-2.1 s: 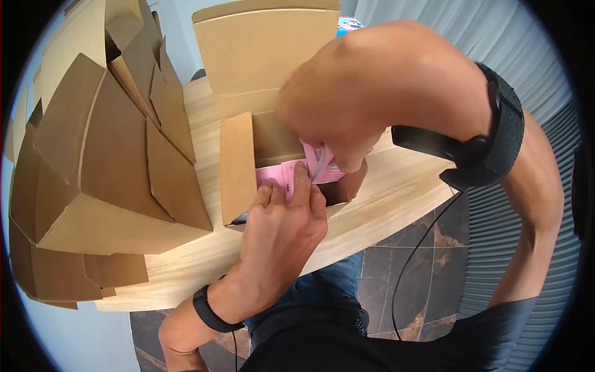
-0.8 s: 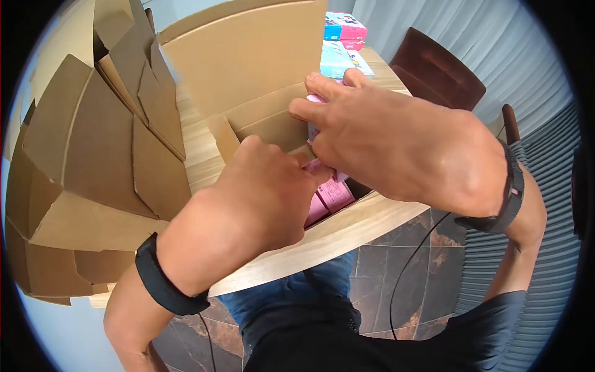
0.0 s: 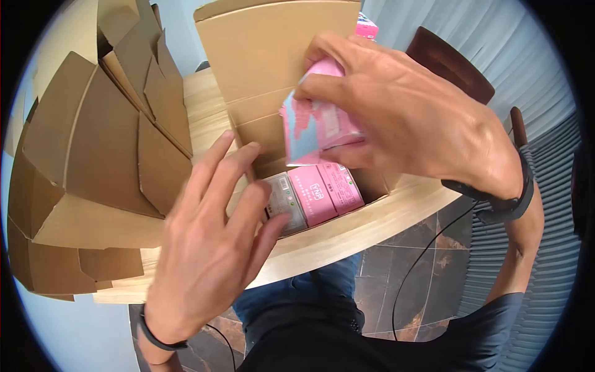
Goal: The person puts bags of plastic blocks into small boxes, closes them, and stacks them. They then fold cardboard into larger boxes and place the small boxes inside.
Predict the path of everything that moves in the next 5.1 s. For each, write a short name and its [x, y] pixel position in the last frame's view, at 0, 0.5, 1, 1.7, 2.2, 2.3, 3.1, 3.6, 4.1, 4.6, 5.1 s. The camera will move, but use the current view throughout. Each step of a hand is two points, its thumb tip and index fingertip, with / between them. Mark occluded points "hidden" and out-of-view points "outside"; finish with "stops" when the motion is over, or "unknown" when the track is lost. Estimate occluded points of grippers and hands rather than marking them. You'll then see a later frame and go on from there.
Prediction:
open brown cardboard box: [274, 139] [239, 146] [277, 138] [312, 153] [318, 151] [323, 149] [317, 145] stops
pink and blue small box: [321, 119] [257, 137] [252, 147] [285, 96] [304, 123] [316, 128] [278, 263] [247, 301] [216, 259] [208, 266] [235, 257]
bag of purple and white blocks: hidden hidden hidden [257, 165] [258, 159] [254, 163] [185, 239] [213, 292] [251, 238] [246, 250] [241, 254]
left hand: [265, 220]/[261, 196] [256, 226]/[256, 209] [260, 224]/[250, 206] [248, 216]/[243, 193] [259, 170]/[245, 143] [260, 161]/[249, 147] [98, 264]/[162, 161] [219, 311]/[199, 301] [246, 278]/[181, 230] [224, 279]/[169, 253] [233, 291]/[227, 274]
right hand: [348, 149]/[320, 110] [286, 149]/[272, 129] [270, 154]/[231, 111] [299, 112]/[293, 57] [334, 138]/[326, 84] [340, 145]/[335, 92] [271, 295]/[314, 287] [242, 332]/[266, 262] [250, 264]/[283, 209] [254, 261]/[256, 234] [266, 270]/[235, 252]

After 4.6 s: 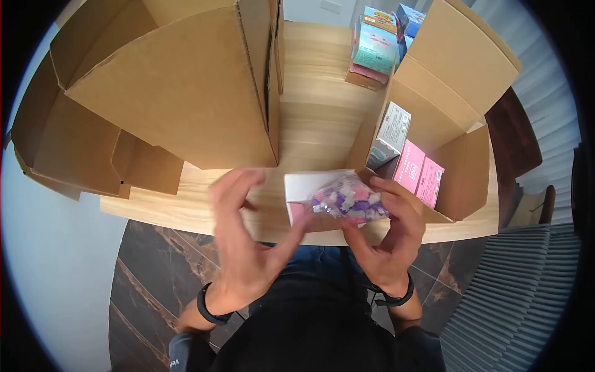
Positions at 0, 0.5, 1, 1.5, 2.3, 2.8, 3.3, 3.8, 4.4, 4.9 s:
open brown cardboard box: [431, 132] [431, 132] [431, 132] [431, 132] [431, 132] [431, 132] [431, 132] [429, 128] [429, 113] [426, 115]
pink and blue small box: [321, 201] [346, 202] [343, 200] [328, 202] [317, 202] [310, 210] [316, 206] [326, 201] stops
gray small box: [390, 135] [390, 135] [390, 135] [390, 135] [390, 135] [390, 135] [390, 135] [404, 109] [417, 104] [417, 104]
pink small box with logo: [408, 167] [408, 167] [408, 167] [408, 167] [408, 167] [408, 167] [408, 167] [408, 167] [411, 175] [400, 135]
bag of purple and white blocks: [347, 200] [332, 204] [337, 211] hidden hidden hidden hidden hidden hidden hidden
left hand: [304, 224]/[265, 173] [302, 242]/[307, 221] [315, 231]/[317, 166] [314, 217]/[327, 190] [307, 222]/[322, 189] [297, 229]/[322, 215] [372, 249]/[384, 206] [389, 203]/[404, 186] [395, 202]/[405, 185] [393, 206]/[407, 187]
right hand: [346, 215]/[380, 185] [354, 228]/[345, 197] [330, 238]/[355, 204] [336, 220]/[347, 208] [322, 224]/[328, 192] [329, 227]/[327, 215] [458, 122]/[442, 102] [421, 125]/[418, 103] [414, 154]/[395, 145] [412, 137]/[421, 109]

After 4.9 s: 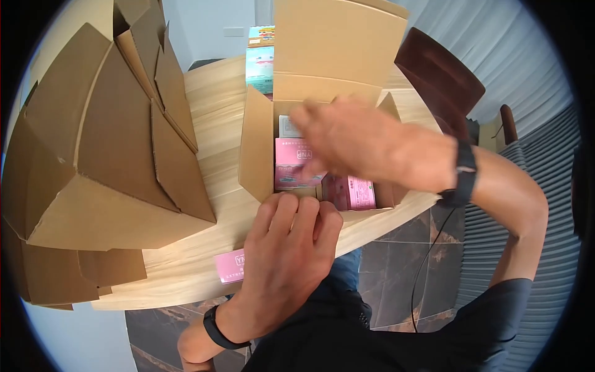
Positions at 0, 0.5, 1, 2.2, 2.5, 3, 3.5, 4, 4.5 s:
pink and blue small box: [237, 265] [237, 265] [237, 265] [237, 265] [254, 287] [286, 321] [337, 175] [366, 137] [352, 166]
pink small box with logo: [297, 162] [291, 151] [291, 151] [291, 151] [291, 151] [291, 151] [291, 151] [291, 151] hidden
pink small box with barcode: [357, 193] [350, 192] [293, 177] [296, 178] [291, 180] stops
left hand: [316, 233]/[321, 210] [306, 227]/[305, 214] [311, 230]/[311, 217] [300, 228]/[304, 215] [285, 260]/[271, 230] [277, 320]/[255, 285] [280, 229]/[279, 208] [283, 197]/[283, 180] [266, 170]/[274, 138]
right hand: [319, 151]/[317, 119] [360, 185]/[350, 178] [320, 190]/[300, 146] [317, 193]/[313, 155] [333, 178]/[330, 151] [324, 301]/[299, 278] [342, 181]/[332, 130] [372, 156]/[361, 110] [353, 188]/[343, 132]

